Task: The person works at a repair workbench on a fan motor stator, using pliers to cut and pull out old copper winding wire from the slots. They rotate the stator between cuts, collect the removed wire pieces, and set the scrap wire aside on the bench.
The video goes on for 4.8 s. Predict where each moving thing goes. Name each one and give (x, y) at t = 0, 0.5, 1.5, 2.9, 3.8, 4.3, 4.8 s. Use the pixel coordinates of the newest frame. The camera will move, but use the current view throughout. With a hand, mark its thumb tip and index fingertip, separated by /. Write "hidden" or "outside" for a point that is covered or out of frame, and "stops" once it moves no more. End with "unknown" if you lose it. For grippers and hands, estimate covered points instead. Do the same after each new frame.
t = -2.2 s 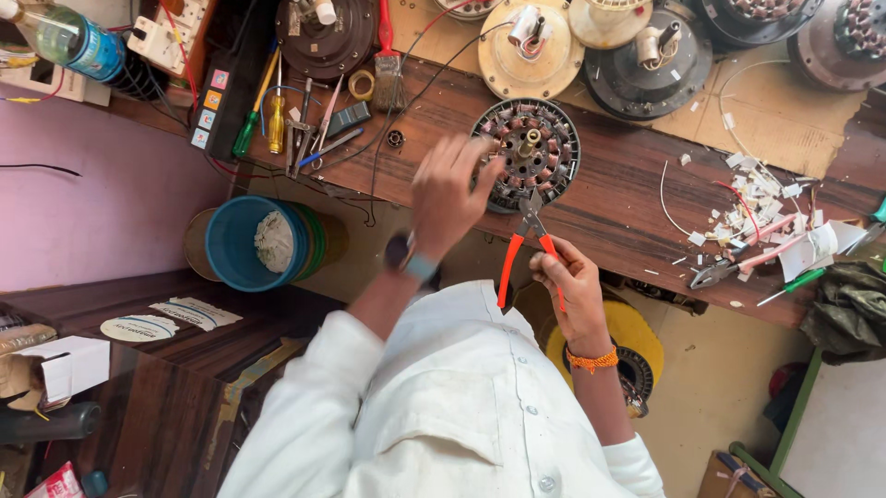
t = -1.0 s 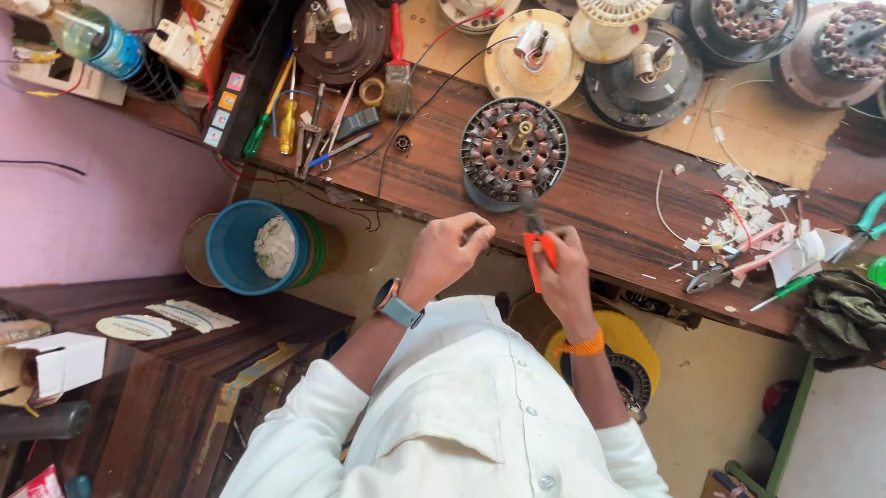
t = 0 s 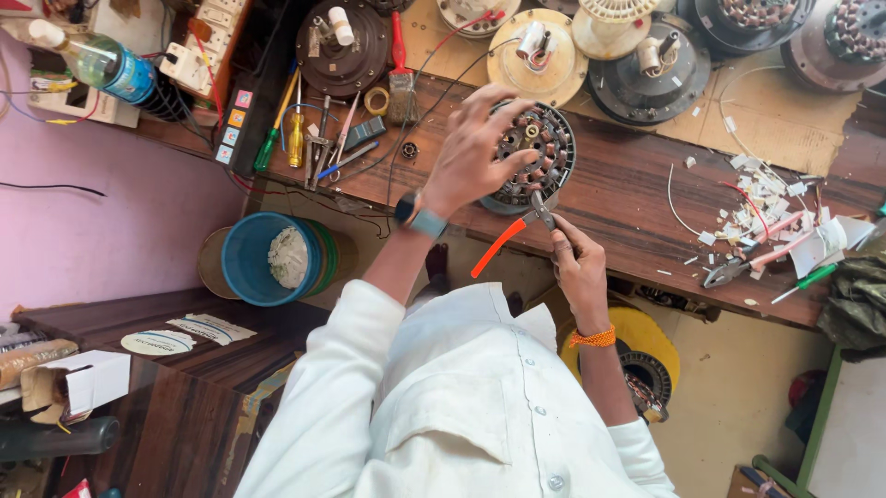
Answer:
orange-handled cutting pliers: (536, 219) (529, 214) (527, 228) (542, 232) (511, 216) (501, 219) (513, 227)
copper-wound fan stator: (526, 152) (525, 151) (517, 151) stops
left hand: (534, 155)/(527, 102) (565, 141)/(570, 97) (489, 264)/(481, 275) (540, 253)/(546, 279) (536, 151)/(536, 104) (542, 146)/(549, 121) (547, 141)/(549, 120)
right hand: (555, 233)/(551, 216) (539, 211)/(540, 195) (539, 247)/(530, 227) (555, 238)/(550, 219) (530, 234)/(523, 222) (513, 215)/(507, 212) (536, 240)/(518, 241)

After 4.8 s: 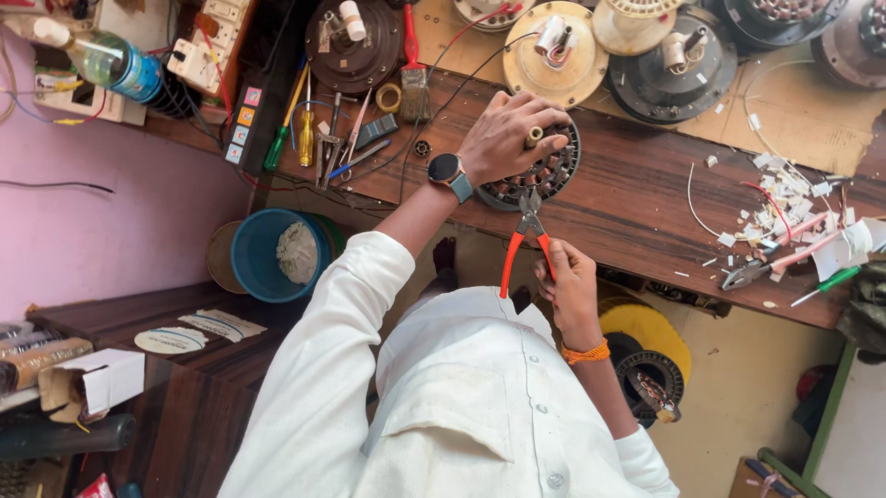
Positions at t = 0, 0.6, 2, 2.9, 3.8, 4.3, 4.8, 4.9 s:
orange-handled cutting pliers: (530, 228) (530, 236) (600, 247) (523, 219) (530, 213) (526, 225) (527, 234) (527, 232)
left hand: (569, 142)/(571, 119) (515, 290)/(505, 298) (564, 264)/(578, 289) (556, 153)/(553, 110) (583, 141)/(573, 100) (503, 274)/(489, 280) (504, 259)/(502, 251) (508, 262)/(506, 252)
right hand: (554, 241)/(535, 242) (546, 250)/(514, 246) (607, 246)/(606, 225) (542, 237)/(536, 220) (557, 233)/(550, 220) (524, 245)/(489, 244) (515, 240)/(503, 255) (511, 245)/(509, 250)

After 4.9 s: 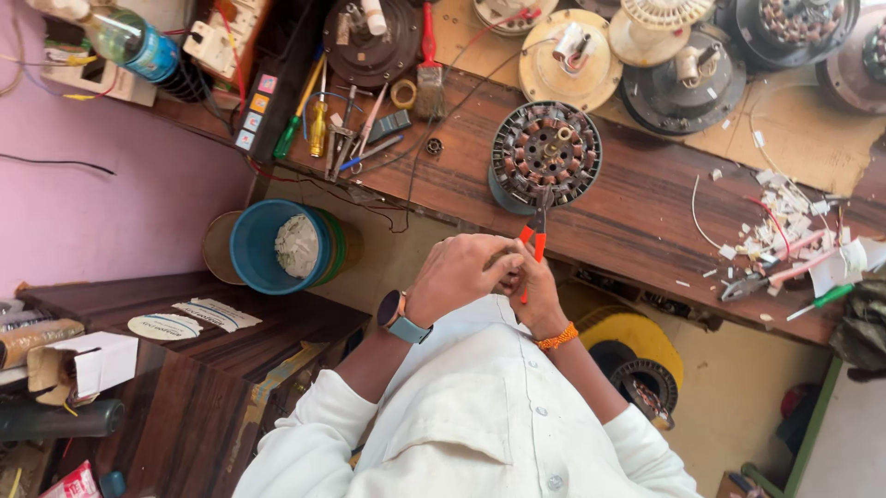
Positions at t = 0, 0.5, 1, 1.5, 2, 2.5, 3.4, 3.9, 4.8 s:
orange-handled cutting pliers: (536, 232) (579, 233) (584, 235) (557, 225) (546, 235) (548, 224) (549, 226) (551, 231) (574, 239)
left hand: (518, 259)/(516, 250) (533, 259)/(534, 249) (556, 234)/(553, 275) (545, 165)/(543, 126) (527, 170)/(530, 140) (586, 145)/(580, 114) (571, 157)/(575, 114) (532, 272)/(510, 280) (496, 184)/(493, 184)
right hand: (517, 245)/(515, 250) (572, 235)/(566, 228) (602, 249)/(600, 228) (579, 241)/(572, 226) (572, 250)/(561, 237) (568, 232)/(556, 224) (573, 240)/(564, 242) (559, 246)/(531, 243) (559, 248)/(564, 256)

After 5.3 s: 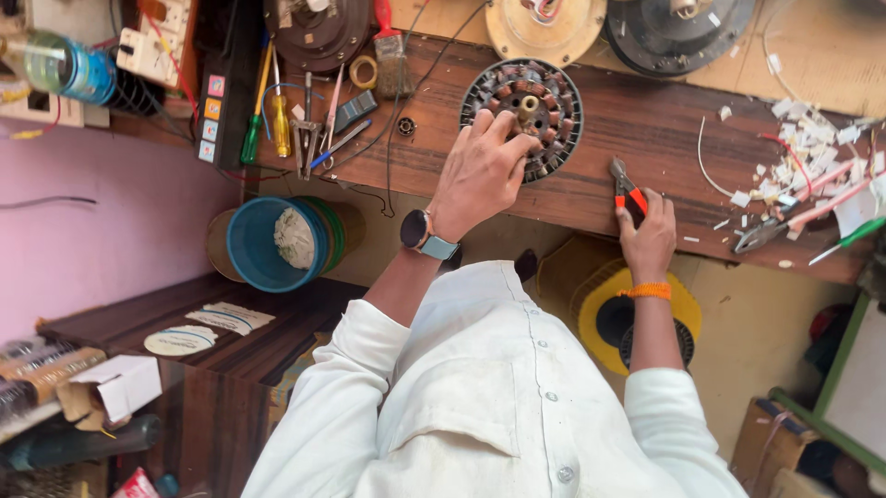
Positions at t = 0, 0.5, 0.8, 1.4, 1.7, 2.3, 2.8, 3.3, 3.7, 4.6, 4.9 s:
orange-handled cutting pliers: (626, 191) (623, 191) (620, 190) (617, 191) (619, 191) (617, 192) (615, 192) (619, 195) (636, 173) (734, 157) (734, 157)
copper-wound fan stator: (523, 119) (519, 121) (517, 120) (514, 121) (514, 121) (514, 121) (514, 121) (514, 121) (514, 121) (527, 114) (613, 184)
left hand: (522, 162)/(533, 144) (515, 167)/(521, 155) (512, 166)/(510, 160) (489, 143)/(492, 141) (496, 166)/(504, 144) (493, 163)/(493, 156) (482, 150)/(481, 149) (469, 129)/(467, 123) (473, 124)/(471, 123) (546, 96)/(542, 80) (607, 150)/(616, 127)
right hand: (616, 203)/(645, 184) (630, 194)/(642, 190) (628, 194)/(640, 190) (627, 195)/(638, 192) (626, 196)/(637, 193) (627, 200)/(636, 195) (624, 202)/(633, 200) (626, 194)/(642, 185) (632, 188)/(657, 166) (640, 187)/(627, 182) (681, 223)/(640, 159)

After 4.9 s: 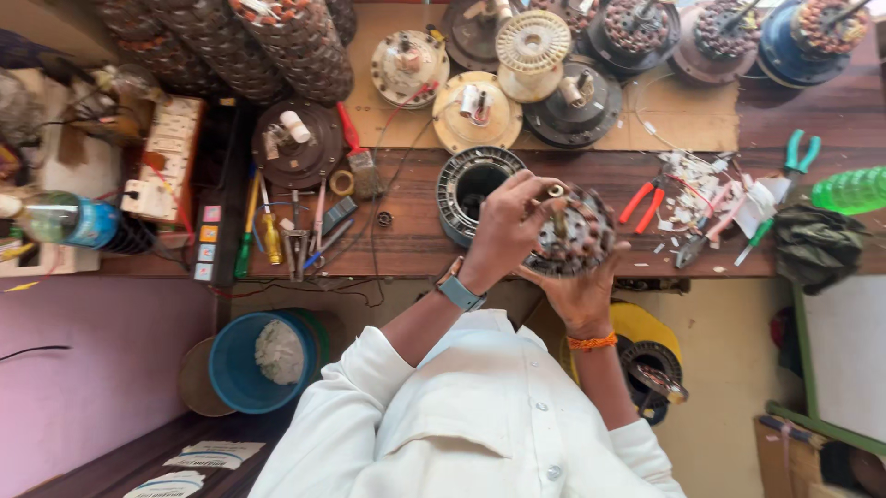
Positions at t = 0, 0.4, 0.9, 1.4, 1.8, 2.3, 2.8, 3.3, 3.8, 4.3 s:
copper-wound fan stator: (569, 231) (648, 312) (647, 347) (609, 270) (541, 220) (538, 207) stops
grey cylindrical stand with slotted rim: (478, 194) (478, 194) (478, 194) (542, 225) (512, 237) (523, 250) stops
teal-handled long-nose pliers: (796, 163) (796, 163) (796, 163) (796, 163) (796, 163) (796, 163) (795, 156) (775, 130) (648, 218) (656, 231)
left hand: (558, 204)/(559, 187) (640, 271)/(645, 244) (439, 213)/(426, 189) (494, 213)/(502, 186) (497, 210)/(504, 195) (475, 192)/(477, 181) (438, 261)/(434, 253) (597, 206)/(601, 187) (618, 226)/(609, 229) (556, 187)/(582, 158)
right hand: (630, 250)/(583, 210) (704, 330)/(669, 287) (623, 345)/(670, 324) (572, 303)/(607, 236) (506, 253)/(514, 190) (762, 215)/(761, 211) (763, 160)/(788, 151) (791, 144)/(798, 134) (702, 209)/(690, 189) (687, 235)/(660, 233)

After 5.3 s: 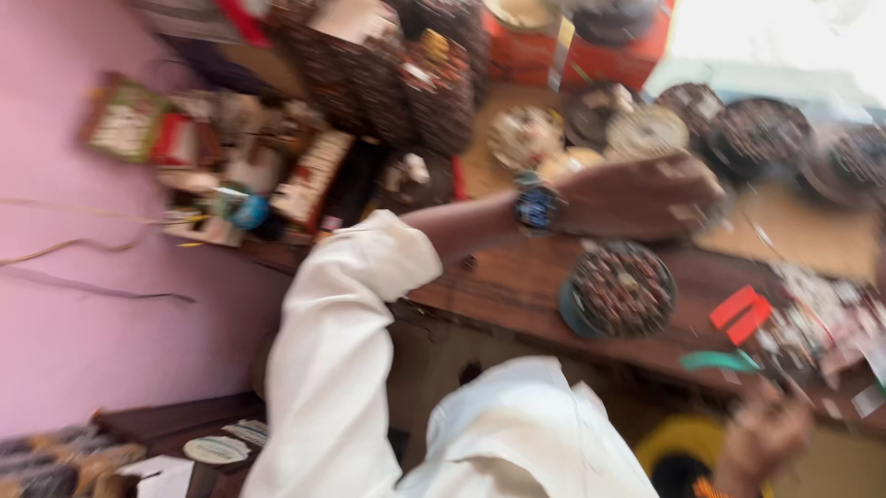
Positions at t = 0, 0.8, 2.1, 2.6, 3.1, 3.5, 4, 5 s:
teal-handled long-nose pliers: (748, 365) (676, 376) (658, 370) (664, 378) (667, 377) (668, 376) (661, 353) (666, 381)
left hand: (667, 200)/(702, 202) (619, 252)/(610, 237) (636, 283)/(638, 257) (634, 283)/(626, 258) (642, 283)/(630, 258) (642, 283)/(628, 260) (638, 269)/(618, 245) (648, 282)/(633, 258)
right hand: (763, 379)/(778, 379) (672, 380)/(681, 355) (641, 375)/(660, 341) (676, 363)/(638, 371) (670, 391)/(640, 357) (647, 387)/(632, 386) (656, 359)/(657, 341) (650, 373)/(653, 369)

